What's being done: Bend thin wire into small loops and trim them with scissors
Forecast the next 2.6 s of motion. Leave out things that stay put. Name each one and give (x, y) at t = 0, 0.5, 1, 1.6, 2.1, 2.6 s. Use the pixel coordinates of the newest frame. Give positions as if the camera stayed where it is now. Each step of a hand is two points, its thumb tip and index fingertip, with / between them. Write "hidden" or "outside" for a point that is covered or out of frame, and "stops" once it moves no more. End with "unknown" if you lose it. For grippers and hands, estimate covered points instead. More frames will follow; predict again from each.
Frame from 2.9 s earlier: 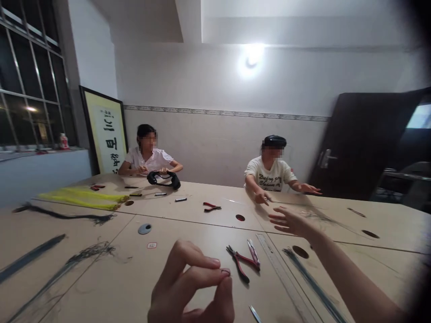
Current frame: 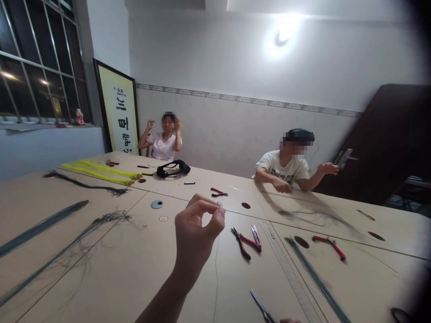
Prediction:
thin wire with small loop: (219, 206) (214, 206) (235, 217) (273, 239) (264, 235) (247, 223)
silver scissors: (265, 312) (266, 298) (267, 289) (301, 218) (301, 211) (264, 265)
left hand: (221, 210)/(224, 218) (216, 205)/(215, 212) (243, 224)/(238, 237) (270, 240)/(275, 249) (263, 238)/(265, 248) (247, 226)/(254, 236)

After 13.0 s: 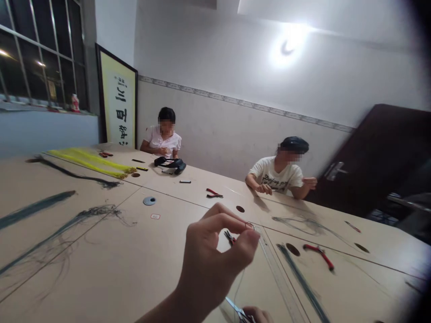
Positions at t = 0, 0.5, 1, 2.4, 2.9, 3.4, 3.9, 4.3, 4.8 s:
thin wire with small loop: (250, 226) (251, 226) (261, 232) (279, 249) (279, 250) (277, 251) (280, 247) (282, 250) (281, 245)
left hand: (251, 231)/(255, 242) (256, 227)/(264, 250) (266, 233)/(273, 256) (276, 250)/(286, 267) (278, 249)/(286, 267) (274, 252)/(280, 270) (277, 249)/(278, 264) (284, 252)/(283, 267) (280, 247)/(279, 257)

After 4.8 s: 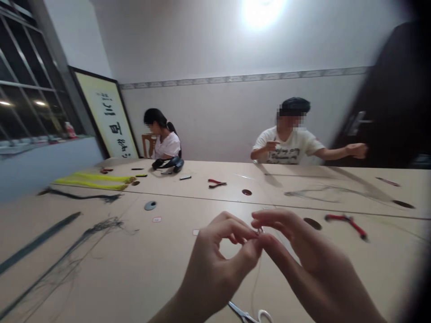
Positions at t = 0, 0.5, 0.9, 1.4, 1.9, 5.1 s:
thin wire with small loop: (259, 233) (253, 231) (256, 232) (254, 235) (252, 227) (251, 235)
left hand: (258, 236)/(258, 249) (258, 233)/(261, 241) (260, 234)/(262, 248) (254, 238)/(255, 252) (250, 229)/(255, 235) (254, 238)/(260, 250)
right hand: (255, 230)/(250, 225) (257, 226)/(257, 236) (264, 228)/(252, 234) (257, 235)/(252, 235) (257, 226)/(253, 233) unknown

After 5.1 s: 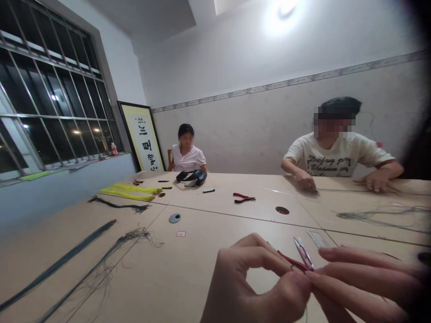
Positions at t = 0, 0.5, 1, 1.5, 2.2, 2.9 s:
thin wire with small loop: (300, 271) (316, 283) (296, 277) (278, 261) (252, 271) (253, 291)

